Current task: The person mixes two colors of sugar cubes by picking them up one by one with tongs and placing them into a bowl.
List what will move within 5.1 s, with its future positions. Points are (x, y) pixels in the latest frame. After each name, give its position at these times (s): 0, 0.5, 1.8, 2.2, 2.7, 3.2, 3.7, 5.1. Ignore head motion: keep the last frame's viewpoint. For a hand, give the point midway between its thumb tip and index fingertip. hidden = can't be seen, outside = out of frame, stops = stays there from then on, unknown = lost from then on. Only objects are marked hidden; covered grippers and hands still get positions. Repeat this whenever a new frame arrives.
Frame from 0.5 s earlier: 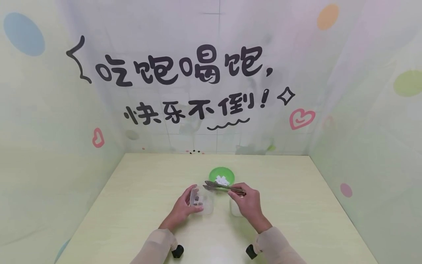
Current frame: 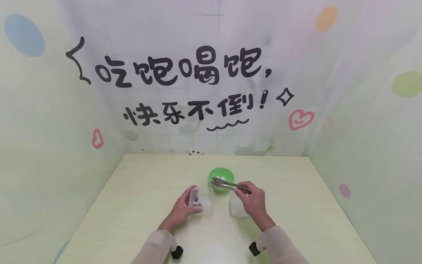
metal tongs: (230, 185) (234, 185) (235, 182) (228, 185) (220, 193) (217, 195) (213, 196) (210, 197)
right hand: (230, 188) (233, 187) (235, 185) (229, 188) (220, 195) (216, 196) (212, 197) (208, 198)

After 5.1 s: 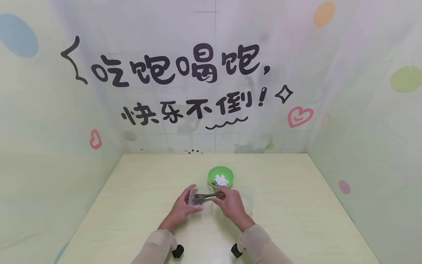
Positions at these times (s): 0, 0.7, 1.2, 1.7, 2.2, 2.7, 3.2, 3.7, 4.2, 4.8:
metal tongs: (210, 197) (214, 192) (219, 189) (226, 186) (232, 184) (235, 184) (235, 184) (229, 186) (221, 192) (217, 194)
brown sugar cube: (196, 197) (198, 192) (201, 188) (208, 183) (215, 181) (216, 182) hidden hidden hidden hidden
right hand: (207, 197) (212, 193) (219, 191) (225, 189) (232, 188) (235, 187) (235, 187) (230, 188) (222, 192) (218, 193)

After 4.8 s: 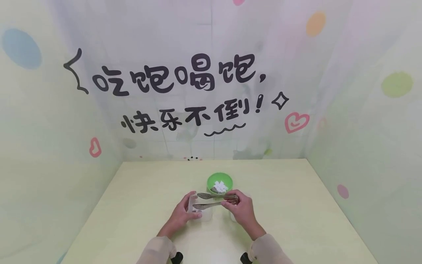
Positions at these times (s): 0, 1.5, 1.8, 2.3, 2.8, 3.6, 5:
metal tongs: (216, 199) (212, 203) (211, 203) (211, 202) (210, 203) (216, 198) (229, 186)
right hand: (217, 199) (209, 203) (209, 203) (209, 202) (208, 202) (215, 196) (229, 187)

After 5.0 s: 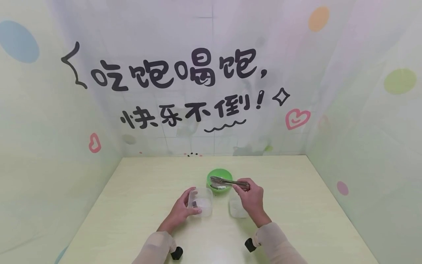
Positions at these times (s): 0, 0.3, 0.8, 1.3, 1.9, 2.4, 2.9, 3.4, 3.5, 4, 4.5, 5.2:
metal tongs: (229, 183) (230, 183) (225, 185) (218, 191) (212, 197) (210, 199) (210, 198) (210, 197) (211, 198) (211, 198) (209, 198) (213, 195)
brown sugar cube: (194, 205) (194, 205) (194, 205) (194, 205) hidden hidden hidden hidden hidden hidden (196, 202) (198, 196)
right hand: (229, 183) (230, 183) (226, 186) (219, 191) (212, 195) (209, 197) (209, 197) (209, 196) (209, 196) (209, 196) (207, 197) (212, 194)

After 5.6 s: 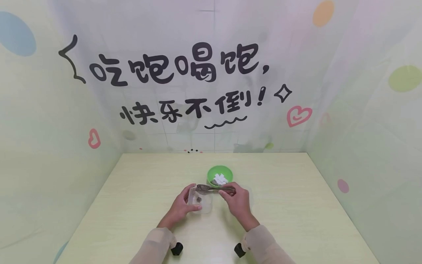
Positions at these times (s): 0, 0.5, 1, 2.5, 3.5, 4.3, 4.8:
metal tongs: (216, 189) (220, 186) (227, 182) (224, 187) (212, 195) stops
brown sugar cube: (198, 188) (201, 184) (209, 180) hidden hidden hidden hidden
right hand: (215, 189) (220, 187) (227, 184) (225, 189) (212, 195) (208, 195) (211, 194)

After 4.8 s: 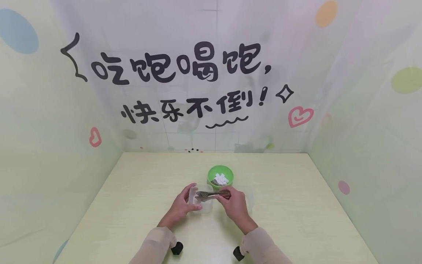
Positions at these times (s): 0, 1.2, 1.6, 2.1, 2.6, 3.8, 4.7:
metal tongs: (213, 194) (225, 184) (229, 183) (232, 183) (234, 182) (226, 184) (217, 193)
brown sugar cube: (198, 196) (206, 181) (212, 179) (215, 178) (219, 176) stops
right hand: (211, 194) (225, 186) (229, 185) (231, 185) (234, 183) (228, 185) (218, 191)

